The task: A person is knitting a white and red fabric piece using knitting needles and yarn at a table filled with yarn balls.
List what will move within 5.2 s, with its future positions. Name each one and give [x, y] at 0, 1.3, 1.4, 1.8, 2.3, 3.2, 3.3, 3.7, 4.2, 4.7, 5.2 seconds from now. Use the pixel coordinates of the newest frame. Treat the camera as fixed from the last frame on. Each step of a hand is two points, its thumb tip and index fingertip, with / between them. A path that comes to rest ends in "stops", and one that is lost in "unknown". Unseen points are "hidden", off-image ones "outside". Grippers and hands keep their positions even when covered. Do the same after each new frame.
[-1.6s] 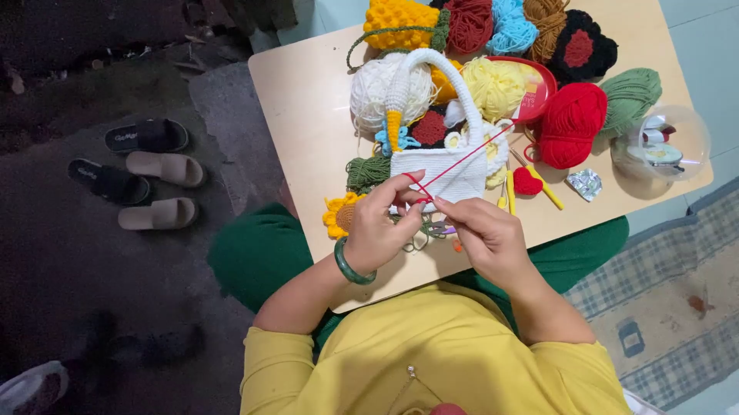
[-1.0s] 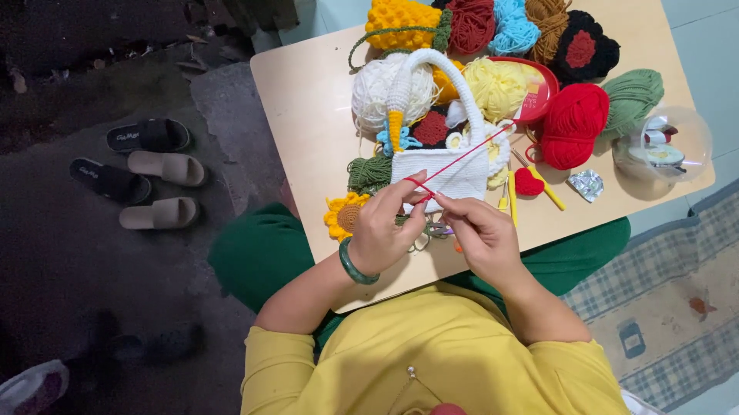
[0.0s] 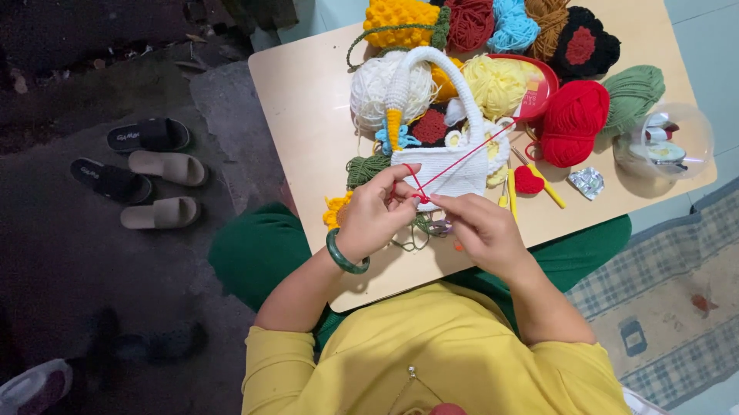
yellow-handled crochet hook: [434, 201] [446, 233] [441, 231] [434, 204] [434, 201] [439, 205] [439, 207] [438, 205] [437, 203] [434, 203] [433, 197]
left hand: [413, 201]/[417, 166] [424, 200]/[432, 168] [426, 203]/[431, 165] [421, 203]/[423, 166] [417, 203]/[423, 171] [424, 209]/[432, 177] [424, 210]/[433, 179] [420, 205]/[428, 187] [418, 206]/[427, 184] stops
right hand: [452, 212]/[433, 198] [443, 206]/[440, 191] [437, 208]/[436, 190] [440, 209]/[438, 195] [445, 214]/[438, 205] [445, 218]/[435, 195] [444, 217]/[435, 195] [447, 219]/[438, 200] [446, 218]/[436, 197] [451, 219]/[433, 206] [446, 212]/[429, 199]

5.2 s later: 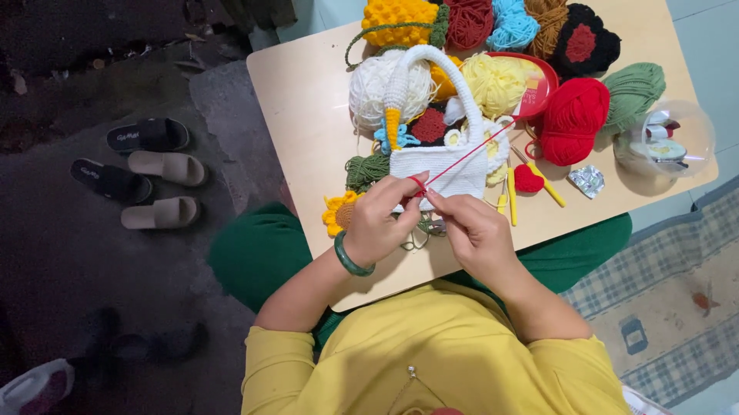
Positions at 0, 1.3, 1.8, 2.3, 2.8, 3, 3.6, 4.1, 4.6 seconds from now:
yellow-handled crochet hook: [431, 196] [431, 199] [428, 193] [433, 199] [437, 205] [447, 236] [432, 200] stops
left hand: [416, 195]/[427, 178] [414, 193]/[411, 159] [411, 193]/[416, 164] [414, 200]/[421, 176] [422, 203]/[431, 184] [424, 199]/[437, 178] [418, 200]/[421, 166] stops
right hand: [445, 211]/[427, 199] [434, 199]/[430, 185] [443, 205]/[426, 190] [445, 213]/[429, 196] [439, 211]/[429, 192] [441, 206]/[434, 188] [439, 209]/[435, 192] [444, 213]/[435, 203] [446, 211]/[436, 202]

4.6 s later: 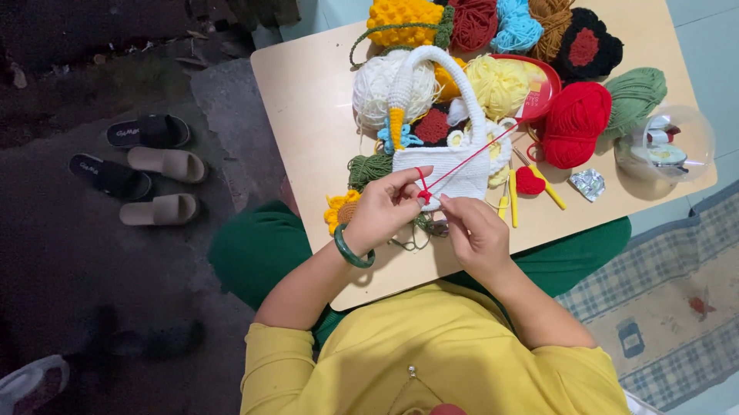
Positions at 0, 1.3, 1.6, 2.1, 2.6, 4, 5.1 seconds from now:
left hand: [422, 201]/[428, 169] [428, 203]/[435, 184] [422, 200]/[431, 179] [421, 196]/[425, 180] [423, 195]/[424, 172] [427, 196]/[420, 158] [422, 202]/[425, 161]

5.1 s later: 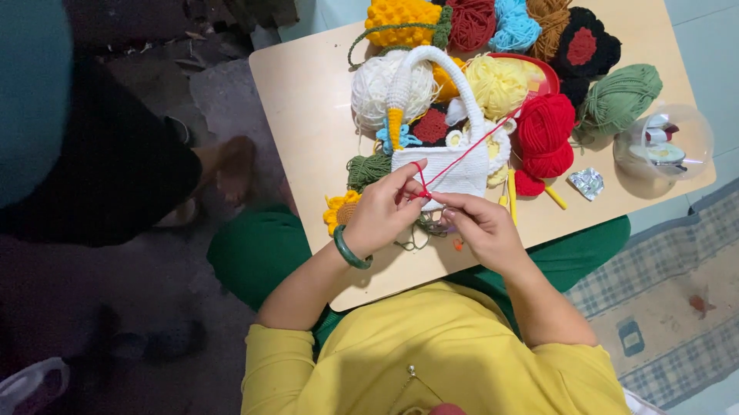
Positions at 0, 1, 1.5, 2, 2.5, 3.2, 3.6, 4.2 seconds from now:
left hand: [421, 203]/[423, 161] [423, 205]/[424, 161] [418, 203]/[423, 163] [421, 208]/[434, 171] [425, 204]/[430, 177] stops

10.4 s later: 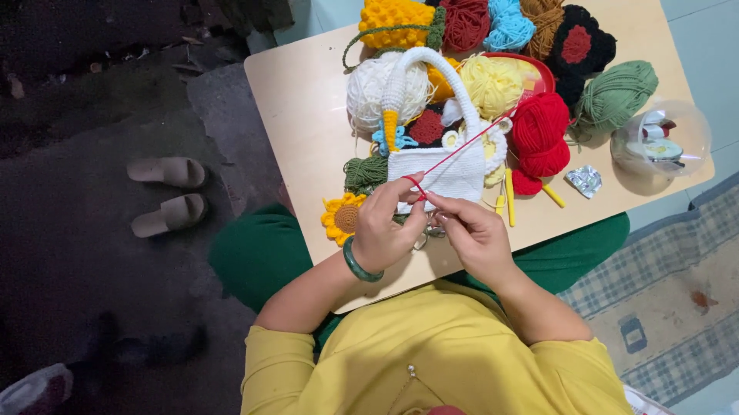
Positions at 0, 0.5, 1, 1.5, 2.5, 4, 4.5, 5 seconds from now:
left hand: [420, 201]/[424, 176] [420, 199]/[430, 188] [422, 205]/[418, 170] [418, 205]/[415, 170] [421, 198]/[419, 166] [420, 202]/[423, 172] [421, 201]/[428, 178] [421, 201]/[411, 167]

